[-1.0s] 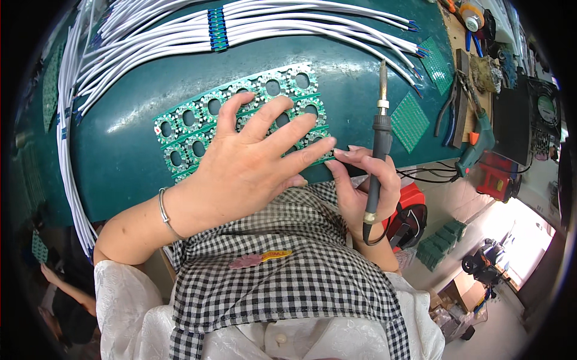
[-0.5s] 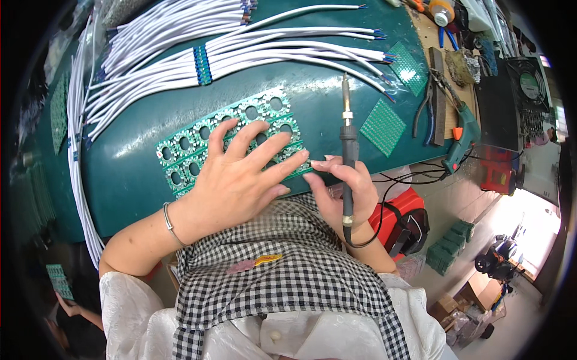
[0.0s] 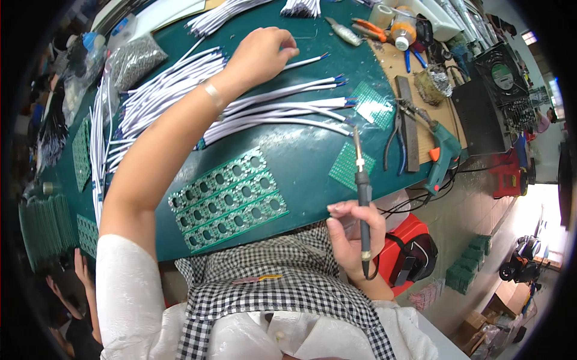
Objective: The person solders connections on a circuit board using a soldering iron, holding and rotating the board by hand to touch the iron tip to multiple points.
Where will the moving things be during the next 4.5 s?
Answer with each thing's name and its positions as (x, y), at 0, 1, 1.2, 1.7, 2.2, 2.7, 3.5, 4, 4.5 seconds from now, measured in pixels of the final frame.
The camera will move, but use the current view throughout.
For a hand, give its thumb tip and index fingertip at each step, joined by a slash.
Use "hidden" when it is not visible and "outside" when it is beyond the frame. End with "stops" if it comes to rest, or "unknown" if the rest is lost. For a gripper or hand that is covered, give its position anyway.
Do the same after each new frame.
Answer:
soldering iron with gray handle: (363, 193) (324, 210) (319, 217) (325, 211) (343, 224) (342, 224) (337, 222) (336, 222) (340, 224)
thin piece of solder wire: (299, 39) (297, 240) (296, 247) (296, 245) (274, 205) (275, 205) (275, 205) (276, 206) (278, 210)
left hand: (294, 54)/(291, 47) (286, 245)/(287, 242) (287, 251)/(287, 248) (284, 248)/(286, 244) (261, 215)/(260, 216) (262, 217)/(261, 218) (263, 217)/(262, 217) (266, 219)/(263, 217) (266, 223)/(264, 219)
right hand: (329, 220)/(353, 207) (303, 246)/(311, 244) (299, 252)/(308, 252) (303, 248)/(324, 234) (376, 246)/(363, 215) (347, 236)/(354, 219) (344, 238)/(346, 220) (342, 239)/(346, 221) (347, 239)/(353, 221)

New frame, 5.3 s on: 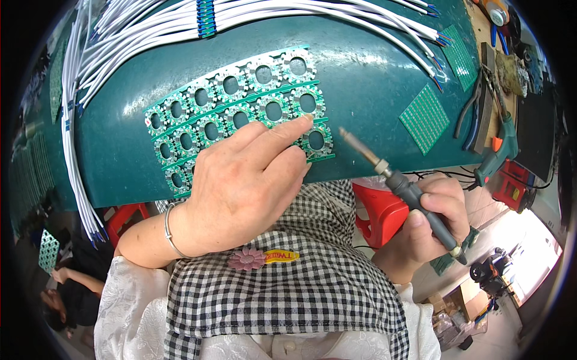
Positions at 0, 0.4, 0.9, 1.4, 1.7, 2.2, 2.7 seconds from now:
green circuit board panel with round holes: (237, 121) (237, 121) (252, 102) (203, 198) (192, 220) (196, 224) (188, 251)
soldering iron with gray handle: (406, 190) (441, 155) (459, 148) (501, 155) (489, 156) (473, 150) (463, 142)
left hand: (289, 167)/(290, 164) (273, 164)/(273, 155) (265, 175)/(271, 22) (59, 79)/outside (74, 89)/(340, 13) (88, 99)/(313, 40) (57, 144)/(319, 49)
right hand: (401, 216)/(421, 196) (439, 232)/(449, 161) (441, 206)/(446, 150) (481, 207)/(465, 158) (471, 205)/(455, 153) (451, 194)/(439, 156) (440, 186)/(429, 151)

